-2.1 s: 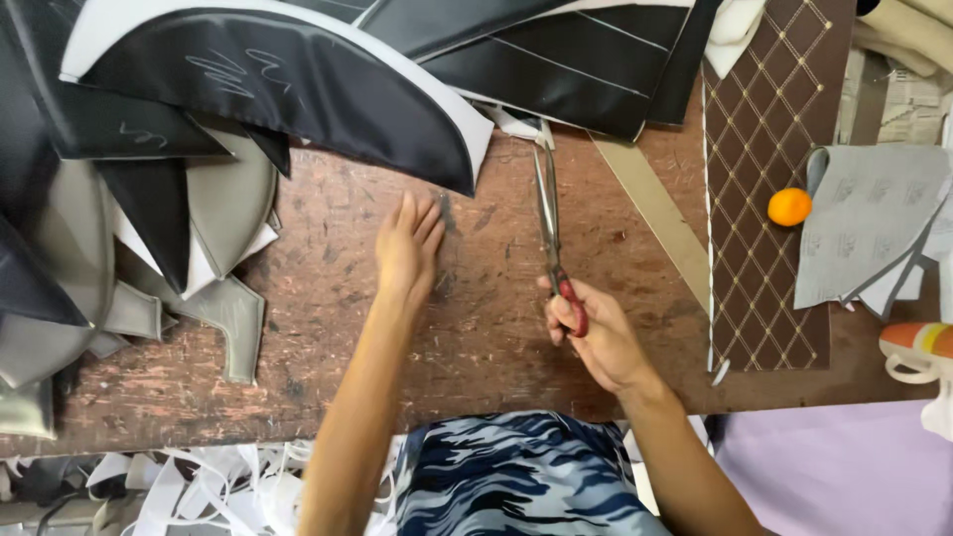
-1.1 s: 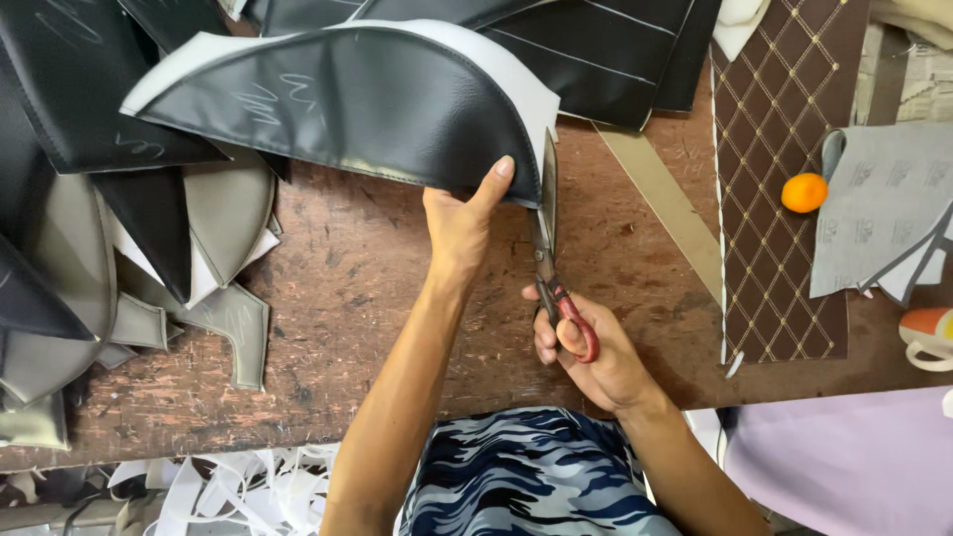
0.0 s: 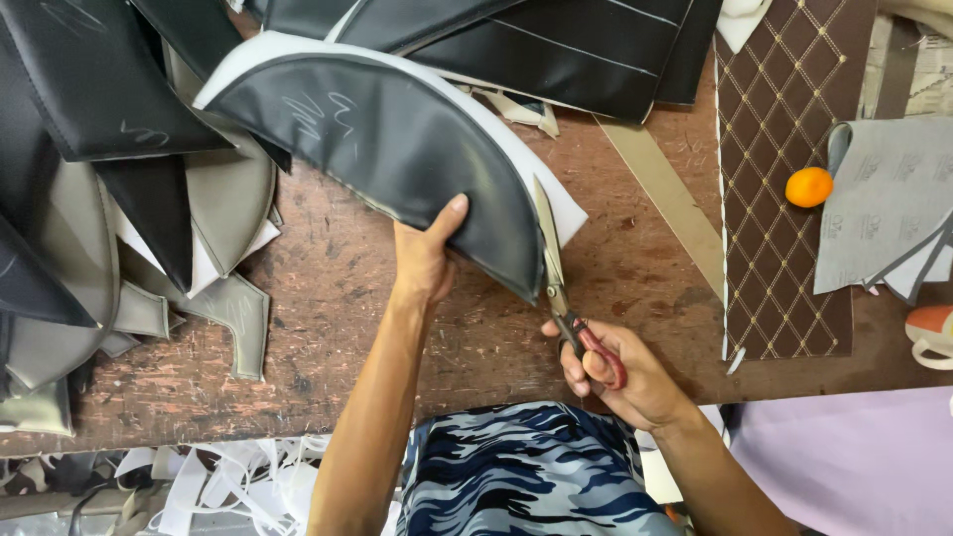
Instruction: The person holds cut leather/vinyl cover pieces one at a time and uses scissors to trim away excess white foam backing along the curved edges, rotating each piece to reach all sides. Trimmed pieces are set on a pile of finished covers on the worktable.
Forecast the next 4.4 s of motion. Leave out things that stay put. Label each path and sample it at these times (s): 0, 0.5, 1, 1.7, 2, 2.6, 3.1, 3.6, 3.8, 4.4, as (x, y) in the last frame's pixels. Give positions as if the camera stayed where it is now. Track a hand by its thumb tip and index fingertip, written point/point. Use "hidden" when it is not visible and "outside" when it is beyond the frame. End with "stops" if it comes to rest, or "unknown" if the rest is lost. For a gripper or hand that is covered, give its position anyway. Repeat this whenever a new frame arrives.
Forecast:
red-handled scissors: (560, 298) (563, 307) (556, 308) (545, 315) (536, 313) (522, 312) (525, 313) (541, 303) (549, 300) (578, 297)
half-oval black vinyl piece: (402, 149) (419, 176) (427, 204) (430, 227) (439, 237) (432, 228) (438, 225) (462, 218) (475, 215) (508, 224)
curved white foam strip: hidden hidden hidden hidden hidden hidden hidden (530, 353) (533, 356) (551, 368)
left hand: (459, 200)/(440, 169) (473, 232)/(450, 192) (479, 272)/(470, 239) (479, 307)/(477, 275) (473, 325)/(476, 289) (437, 266)/(421, 231) (441, 270)/(428, 235) (455, 288)/(452, 247) (462, 279)/(462, 236) (496, 250)/(493, 200)
right hand: (590, 359)/(549, 332) (603, 364)/(555, 341) (601, 350)/(555, 343) (582, 355)/(544, 350) (574, 355)/(538, 350) (565, 353)/(519, 346) (566, 364)/(524, 348) (590, 357)/(534, 340) (590, 361)/(540, 337) (607, 366)/(560, 330)

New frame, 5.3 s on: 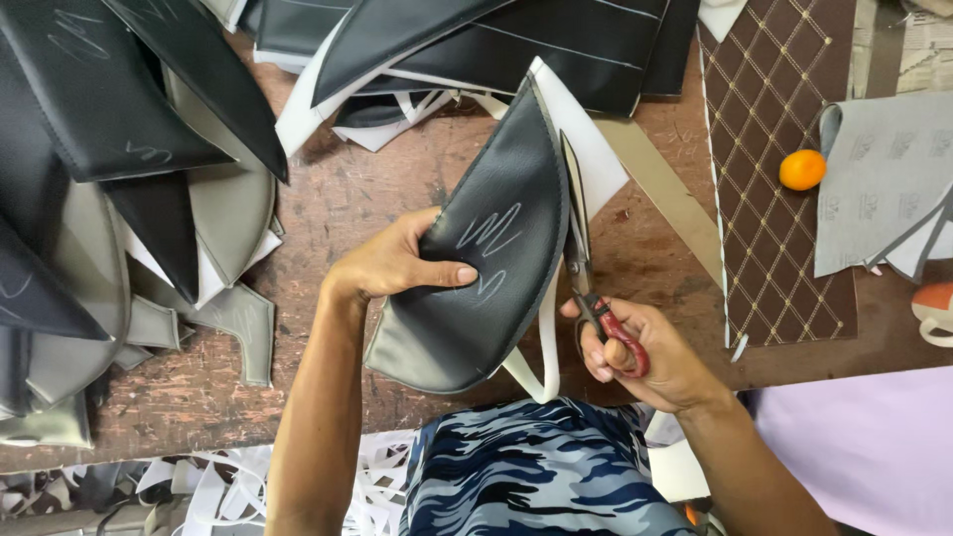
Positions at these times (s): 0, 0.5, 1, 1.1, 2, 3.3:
red-handled scissors: (581, 278) (587, 269) (596, 257) (594, 255) (675, 236) (628, 190)
half-oval black vinyl piece: (491, 250) (489, 265) (491, 291) (489, 292) outside outside
curved white foam strip: (543, 387) (523, 401) (525, 410) (544, 404) (586, 333) hidden
left hand: (470, 279)/(481, 237) (466, 291)/(489, 244) (462, 309)/(488, 270) (454, 308)/(480, 270) unknown
right hand: (613, 346)/(567, 310) (614, 331)/(573, 305) (619, 321)/(598, 313) (609, 323)/(592, 311) (681, 303)/(651, 272) (619, 257)/(605, 223)

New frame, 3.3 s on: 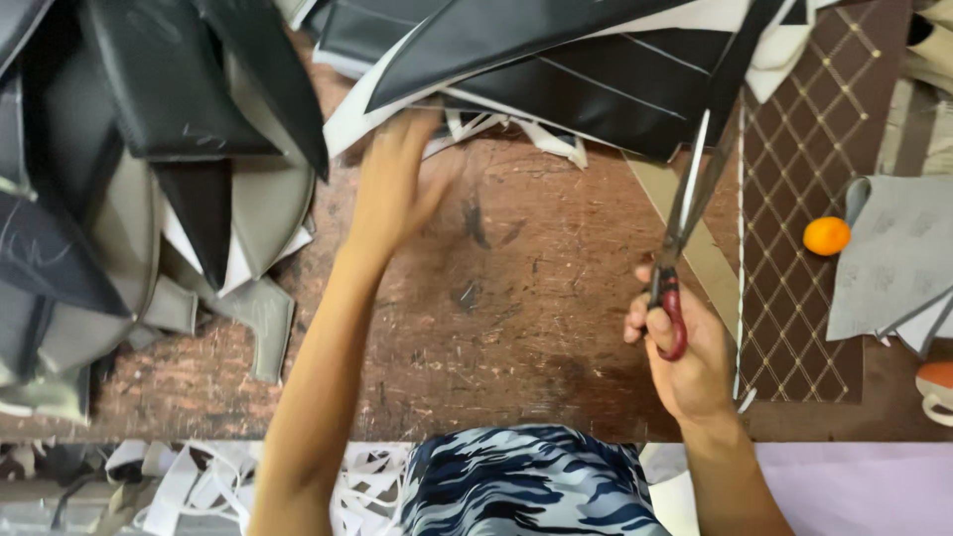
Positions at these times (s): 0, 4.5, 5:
red-handled scissors: (672, 250) (634, 386) (642, 376)
triangular black vinyl piece: (499, 37) hidden (604, 196)
right hand: (657, 316)/(642, 277) (635, 480)/(600, 402) (652, 483)/(597, 393)

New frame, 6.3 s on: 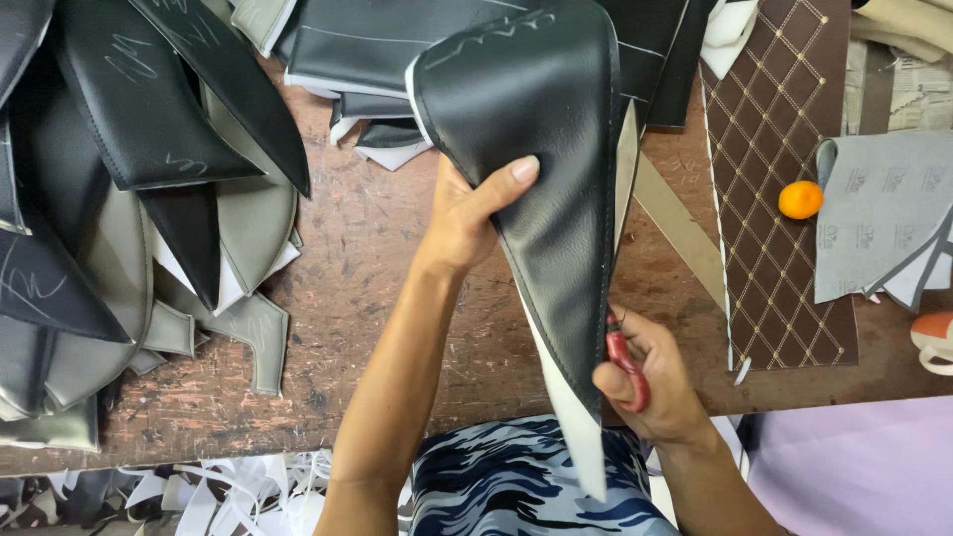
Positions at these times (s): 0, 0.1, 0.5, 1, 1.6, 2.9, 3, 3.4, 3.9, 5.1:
red-handled scissors: (615, 283) (613, 283) (625, 316) (630, 304) (636, 285) (661, 204) (678, 198) (683, 184) (690, 149) (596, 305)
triangular black vinyl piece: (536, 156) (535, 171) (509, 145) (525, 148) (539, 161) (580, 161) (585, 172) (584, 185) (579, 195) hidden
narrow white foam strip: hidden hidden hidden hidden hidden hidden hidden (629, 324) (634, 326) (555, 264)
left hand: (524, 169)/(519, 105) (510, 168)/(516, 111) (393, 7)/outside (415, 6)/outside (475, 34)/outside (542, 120)/(538, 55) (548, 131)/(545, 66) (551, 151)/(548, 87) (539, 176)/(541, 120) unknown
right hand: (603, 376)/(571, 314) (590, 372)/(573, 311) (620, 405)/(606, 333) (649, 408)/(595, 342) (662, 391)/(602, 339) (696, 310)/(617, 254) (711, 309)/(625, 239) (710, 285)/(623, 217) (655, 269)/(636, 227) (571, 338)/(576, 331)

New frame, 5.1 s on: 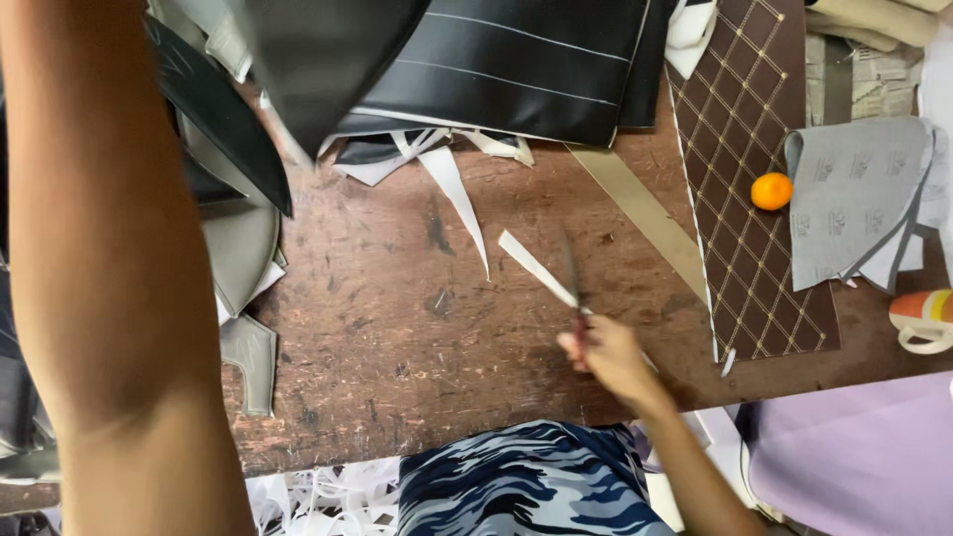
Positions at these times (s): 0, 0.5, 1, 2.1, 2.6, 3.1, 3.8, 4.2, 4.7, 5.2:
red-handled scissors: (578, 305) (458, 290) (488, 380) (565, 293) (574, 289) (571, 302) (574, 296) (568, 319) (555, 301) (557, 303)
long leaf-shaped black vinyl piece: hidden hidden hidden (509, 134) (513, 137) (503, 136) (489, 150) (478, 163) (469, 173) (470, 175)
tapered white foam offcut: (454, 194) (379, 252) hidden hidden hidden hidden hidden hidden hidden hidden
right hand: (555, 340)/(560, 332) (458, 342)/(461, 328) (504, 420)/(488, 376) (580, 350)/(539, 314) (591, 350)/(549, 313) (571, 364)/(552, 332) (579, 354)/(557, 322) (581, 380)/(556, 350) (574, 350)/(541, 333) (581, 355)/(542, 335)

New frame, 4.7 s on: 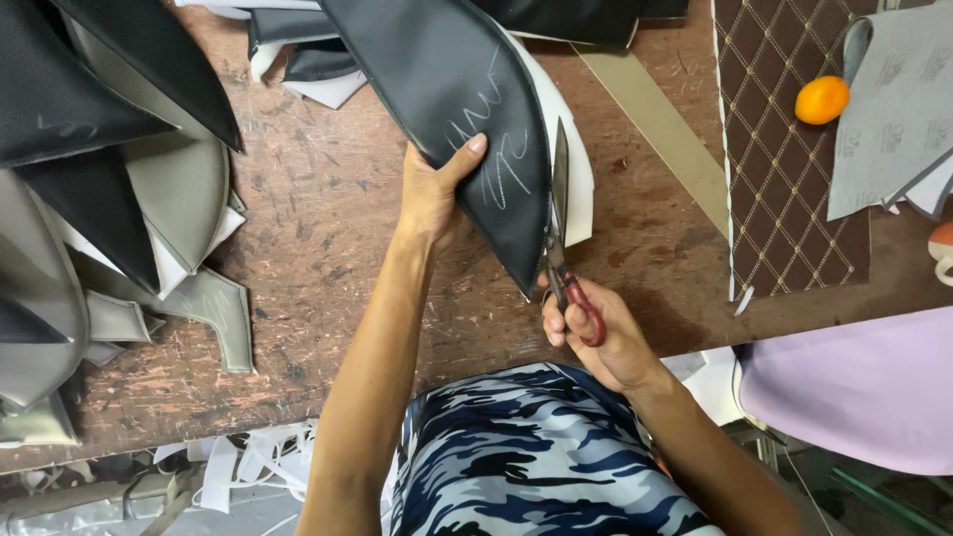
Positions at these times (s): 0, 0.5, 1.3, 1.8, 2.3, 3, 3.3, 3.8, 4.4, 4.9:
long leaf-shaped black vinyl piece: (447, 89) (449, 93) (451, 101) (460, 111) (478, 130) (482, 142) (485, 132) (496, 148) (503, 169) (507, 179)
left hand: (480, 142)/(461, 110) (482, 144)/(461, 111) (482, 151)/(463, 118) (487, 167)/(474, 138) (492, 194)/(485, 160) (482, 230)/(477, 186) (474, 213)/(470, 163) (488, 220)/(479, 169) (485, 244)/(483, 193) (482, 264)/(487, 213)
right hand: (578, 311)/(539, 285) (587, 316)/(541, 288) (583, 321)/(541, 290) (588, 316)/(543, 292) (597, 314)/(548, 289) (597, 309)/(543, 289) (597, 316)/(542, 295) (598, 318)/(545, 298) (598, 308)/(544, 289) (602, 302)/(547, 285)

